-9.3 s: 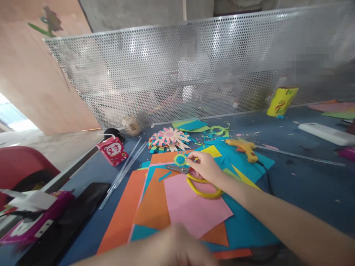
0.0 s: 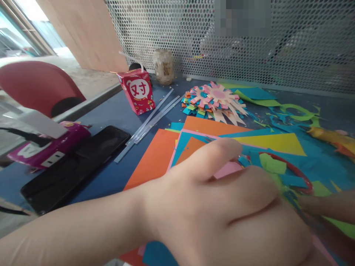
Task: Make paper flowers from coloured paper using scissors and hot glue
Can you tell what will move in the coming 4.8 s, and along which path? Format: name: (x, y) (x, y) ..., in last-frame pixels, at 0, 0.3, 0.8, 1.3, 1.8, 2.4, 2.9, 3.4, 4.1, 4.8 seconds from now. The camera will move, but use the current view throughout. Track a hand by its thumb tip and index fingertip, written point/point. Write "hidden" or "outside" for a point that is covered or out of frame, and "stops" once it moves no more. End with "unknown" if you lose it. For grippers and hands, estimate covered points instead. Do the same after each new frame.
green and blue paper flower: (279, 185) (279, 185) (269, 177) (278, 180) (276, 188) (262, 167) (257, 176) (249, 182) (254, 170) (279, 147)
left hand: (278, 209)/(268, 243) (283, 208)/(273, 234) (258, 195)/(287, 221) (261, 174)/(222, 161) (266, 182)/(227, 165) (260, 164)/(223, 155) (260, 173)/(231, 153) (263, 168)/(237, 142) (243, 136)/(226, 126) (240, 166)/(242, 134)

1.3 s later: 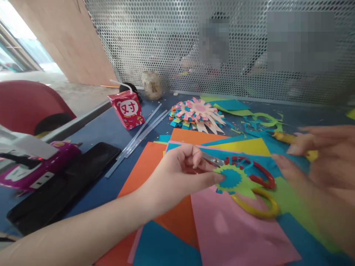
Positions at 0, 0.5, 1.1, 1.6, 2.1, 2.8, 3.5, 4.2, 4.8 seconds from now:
green and blue paper flower: (231, 179) (233, 185) (223, 170) (223, 177) (220, 183) (224, 173) (238, 153) (241, 145) (232, 162)
left hand: (222, 176)/(193, 168) (227, 181)/(199, 171) (222, 167)/(195, 163) (223, 175)/(203, 161) (223, 170)/(207, 151) (207, 148)/(197, 140) (212, 171)/(213, 144) unknown
right hand: (274, 155)/(291, 139) (260, 159)/(260, 155) (246, 161)/(245, 155) (233, 175)/(242, 188) (235, 182)/(242, 193) (237, 174)/(243, 185) (250, 157)/(256, 172) (253, 148)/(261, 163) (245, 165)/(251, 177)

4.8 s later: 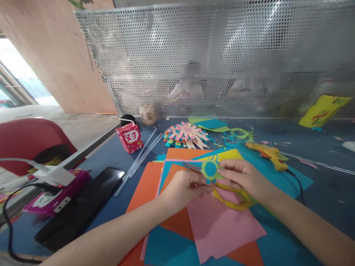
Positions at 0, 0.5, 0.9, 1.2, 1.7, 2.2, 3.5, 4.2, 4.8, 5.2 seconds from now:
green and blue paper flower: (210, 169) (224, 146) (221, 149) (216, 157) (209, 175) (208, 181) (207, 196) (208, 193) (210, 188) (210, 190)
short blue paper strip: (182, 174) (182, 174) (182, 174) (182, 174) (182, 174) hidden (207, 179) (206, 177) (203, 180) (207, 181)
right hand: (216, 170)/(224, 178) (228, 148)/(231, 155) (227, 151)/(230, 158) (222, 158)/(228, 166) (215, 175)/(220, 182) (214, 180)/(220, 186) (211, 181)/(215, 184) (213, 174)/(219, 187) (226, 159)/(224, 171) (215, 175)/(215, 187)

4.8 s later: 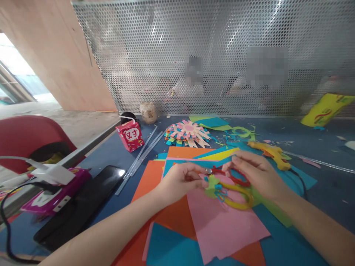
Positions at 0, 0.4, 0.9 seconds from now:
right hand: (230, 158)/(228, 171) (219, 174)/(219, 187) (217, 178)/(215, 185)

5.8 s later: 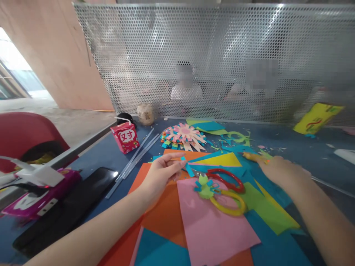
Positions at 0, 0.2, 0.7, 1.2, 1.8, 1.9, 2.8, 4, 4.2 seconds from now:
green and blue paper flower: (206, 188) (206, 188) (203, 186) (206, 189) (198, 180) (198, 180) (196, 186) (207, 202) hidden
short blue paper strip: (189, 169) (194, 180) (207, 213) (222, 186) (233, 185) (235, 182) (236, 164) (241, 182) (240, 182)
left hand: (186, 162)/(184, 159) (194, 170)/(186, 158) (209, 204)/(204, 177) (209, 208)/(211, 168) (201, 184)/(202, 157) (198, 176)/(195, 156) (203, 191)/(197, 168) (197, 236)/(221, 202) unknown

